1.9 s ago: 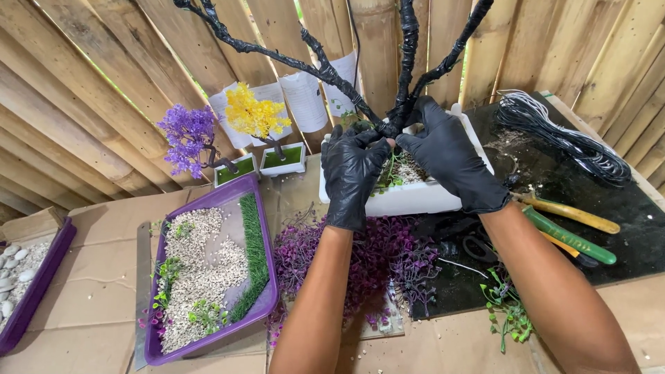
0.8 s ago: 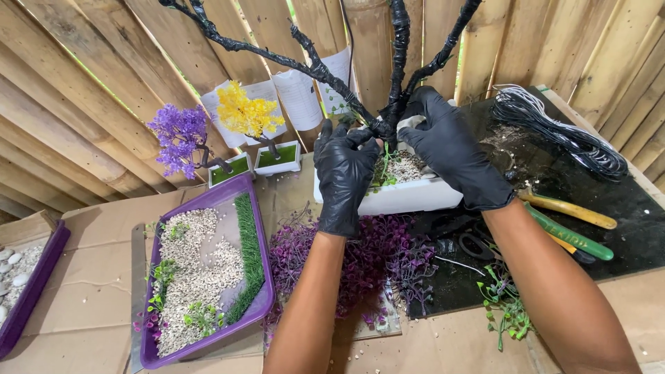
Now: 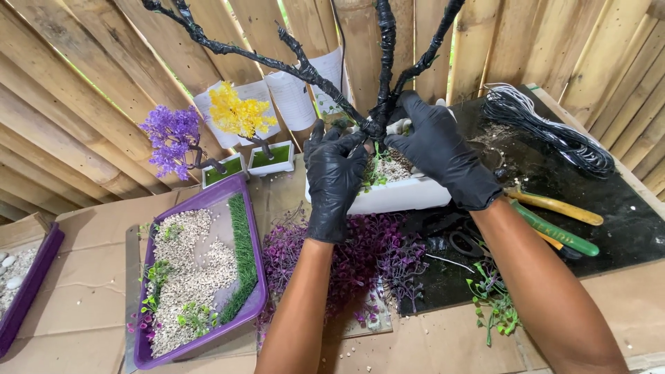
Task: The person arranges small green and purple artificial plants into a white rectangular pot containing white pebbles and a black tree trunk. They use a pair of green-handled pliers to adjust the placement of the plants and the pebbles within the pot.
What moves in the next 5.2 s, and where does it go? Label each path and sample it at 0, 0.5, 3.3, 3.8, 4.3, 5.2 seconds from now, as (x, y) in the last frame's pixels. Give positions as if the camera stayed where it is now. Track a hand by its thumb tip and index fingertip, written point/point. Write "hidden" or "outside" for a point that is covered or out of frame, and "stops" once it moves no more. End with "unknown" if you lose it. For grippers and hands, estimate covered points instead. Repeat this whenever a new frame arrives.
short white wire piece: (450, 261) (450, 261) (424, 245) (420, 242) (417, 240) (421, 218)
left hand: (372, 146)/(364, 130) (355, 138)/(355, 134) (308, 343)/(304, 335) (330, 236)/(330, 236) (307, 307)/(307, 259) (360, 296)/(366, 243)
right hand: (386, 131)/(396, 112) (410, 123)/(414, 100) (446, 251)/(450, 253) (433, 250)/(423, 247) (438, 246)/(434, 241) (442, 234)/(427, 219)

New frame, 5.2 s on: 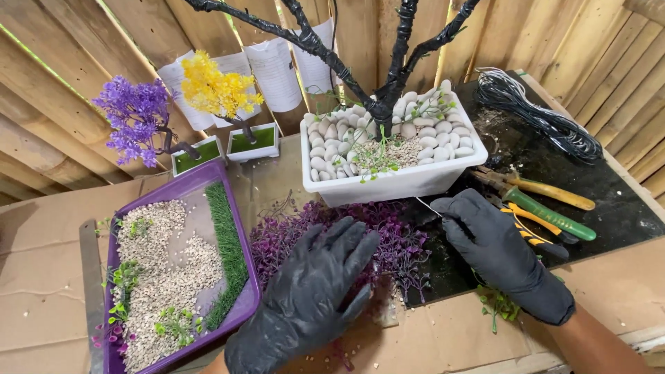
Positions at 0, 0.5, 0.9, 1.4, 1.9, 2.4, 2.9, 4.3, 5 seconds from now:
short white wire piece: (428, 207) (425, 200) (428, 210) (454, 201) (536, 166) (543, 166) stops
left hand: (370, 293)/(377, 236) (439, 270)/(447, 219) (441, 292)/(443, 233) (403, 264)/(407, 221) (394, 261)/(409, 239) (398, 273)/(416, 245) (402, 274)/(416, 244) (373, 116)/(377, 115) (359, 123)/(357, 136)
right hand: (448, 222)/(432, 207) (475, 219)/(440, 204) (463, 222)/(441, 209) (495, 203)/(471, 200) (569, 165)/(560, 160) (523, 233)/(505, 215) (540, 212)/(533, 207) (387, 147)/(391, 99) (397, 117)/(401, 107)

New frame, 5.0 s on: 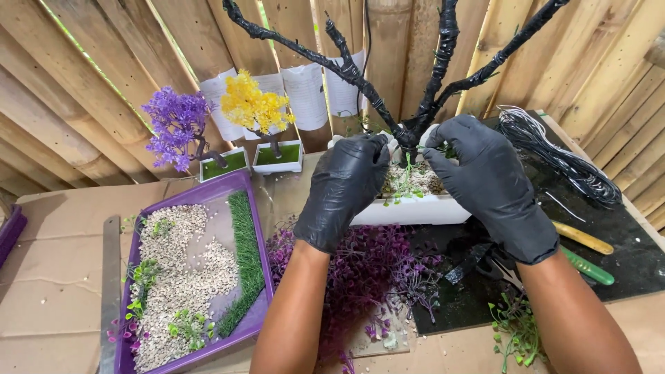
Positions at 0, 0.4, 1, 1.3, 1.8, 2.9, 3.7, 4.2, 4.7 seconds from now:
left hand: (390, 151)/(385, 162) (423, 175)/(404, 147) (423, 164)/(408, 146) (418, 162)/(406, 144) (397, 155)/(397, 141) (391, 154)/(395, 140) (391, 158)/(399, 141) (388, 160)/(397, 142) (386, 161)/(394, 141)
right hand: (426, 148)/(431, 139) (425, 149)/(429, 144) (425, 152)/(432, 148) (422, 163)/(426, 156) (420, 168)/(430, 166) (415, 150)/(421, 147) (412, 154)/(419, 148) (409, 155)/(418, 149) (406, 154)/(417, 148)

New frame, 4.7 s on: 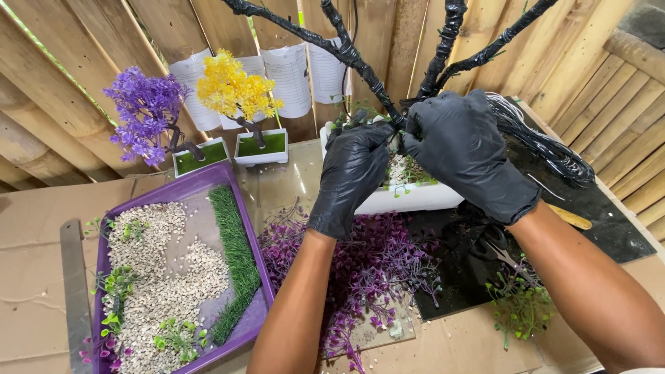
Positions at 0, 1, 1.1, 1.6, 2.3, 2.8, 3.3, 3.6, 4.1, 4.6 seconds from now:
left hand: (386, 147)/(394, 127) (399, 137)/(399, 141) (402, 139)/(402, 137) (405, 145)/(399, 128) (387, 140)/(392, 122) (383, 136)/(392, 124) (383, 136)/(390, 127) (382, 130)/(389, 126) (375, 132)/(387, 129) (383, 264)/(402, 209)
right hand: (406, 140)/(418, 133) (472, 131)/(473, 120) (445, 140)/(454, 129) (420, 139)/(427, 131) (422, 149)/(429, 140) (433, 175)/(437, 150) (478, 169)/(470, 140) (503, 154)/(502, 134) (552, 137)/(554, 115) (535, 276)/(508, 256)

